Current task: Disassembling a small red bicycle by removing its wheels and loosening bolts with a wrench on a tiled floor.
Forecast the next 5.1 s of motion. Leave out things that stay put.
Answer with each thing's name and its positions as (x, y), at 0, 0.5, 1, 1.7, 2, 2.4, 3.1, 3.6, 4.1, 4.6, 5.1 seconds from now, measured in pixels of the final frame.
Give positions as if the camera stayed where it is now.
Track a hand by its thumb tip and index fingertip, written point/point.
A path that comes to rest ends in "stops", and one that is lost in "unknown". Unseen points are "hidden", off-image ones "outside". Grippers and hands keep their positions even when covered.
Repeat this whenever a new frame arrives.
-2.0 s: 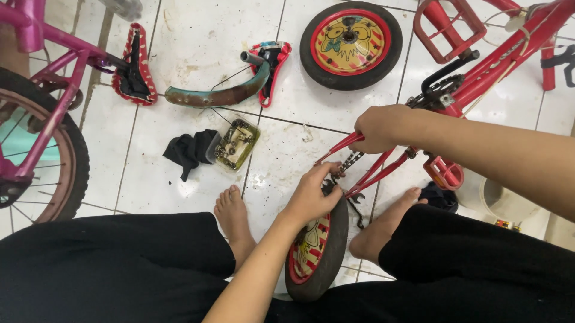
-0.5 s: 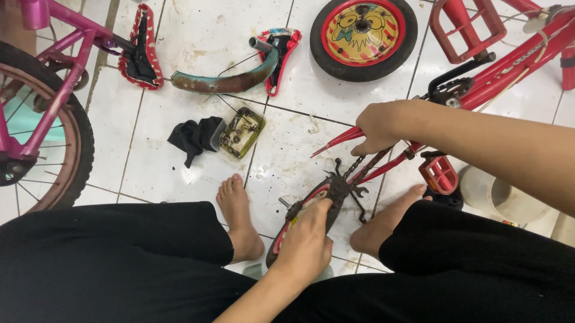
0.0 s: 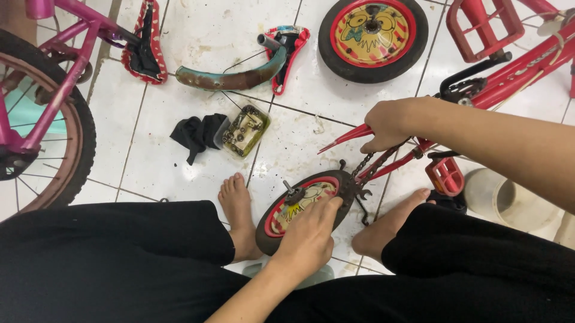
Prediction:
small red bicycle frame: (487, 92) (484, 94) (487, 91) (483, 88) (488, 87) (486, 90) (488, 83) (487, 91) (490, 92) (488, 95) (479, 100)
red and yellow wheel with sprocket: (304, 211) (317, 217) (327, 221) (326, 220) (325, 219) (318, 215) (297, 197) (294, 205) (287, 204) (294, 206) (316, 193)
left hand: (325, 236)/(337, 200) (351, 210)/(340, 189) (333, 208)/(334, 184) (326, 209)/(308, 207) (313, 206)/(315, 196) (299, 191)/(311, 190) (287, 161)/(283, 170) (283, 170)/(279, 173) (279, 169)/(276, 175) (291, 165)/(260, 170) (310, 158)/(311, 173)
right hand: (367, 150)/(390, 141) (385, 170)/(376, 126) (373, 148)/(369, 134) (379, 153)/(387, 152) (378, 154)/(383, 148) (379, 152)/(379, 148) (376, 144)/(375, 143) (374, 152)/(374, 150) (377, 146)/(377, 147) (378, 154)/(377, 154) (380, 165)/(379, 166)

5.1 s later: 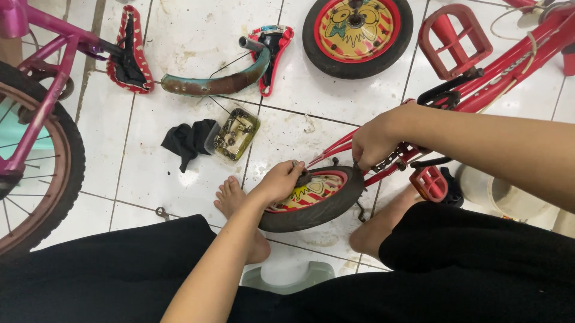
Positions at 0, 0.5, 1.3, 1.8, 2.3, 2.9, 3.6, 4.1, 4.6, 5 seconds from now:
small red bicycle frame: (471, 95) (470, 95) (474, 103) (466, 107) (465, 110) (451, 116) (448, 116) (454, 104) (453, 92) (490, 65)
red and yellow wheel with sprocket: (310, 197) (320, 203) (331, 223) (345, 217) stops
left hand: (302, 162)/(305, 175) (320, 178)/(312, 181) (325, 207)/(314, 199) (377, 178)/(356, 143) (357, 159)/(349, 142) (350, 149)/(351, 139) (349, 149)/(341, 147) (355, 149)/(348, 150) (361, 148)/(359, 147) (396, 135)/(384, 134)
right hand: (372, 167)/(372, 166) (364, 167)/(365, 167) (368, 168)/(368, 170) (362, 162)/(360, 163) (352, 159)/(354, 154) (342, 149)/(351, 139) (408, 187)/(410, 195) (491, 73)/(486, 89) (501, 37)/(488, 55) outside

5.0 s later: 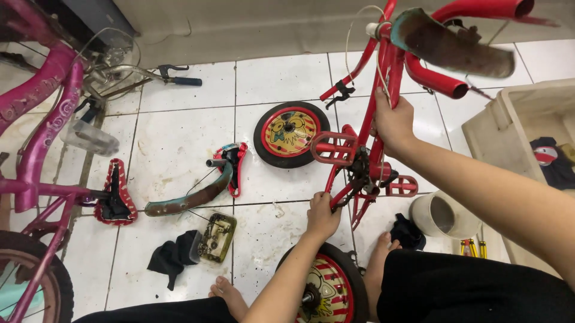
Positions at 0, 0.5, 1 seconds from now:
small red bicycle frame: (377, 144) (389, 123) (384, 93)
red and yellow cartoon wheel: (291, 134) (293, 134) (294, 96)
left hand: (343, 204)/(334, 206) (294, 168)/(288, 180) (294, 131)/(298, 129)
right hand: (380, 90)/(378, 103) (378, 61)/(379, 79) (373, 84)/(369, 74)

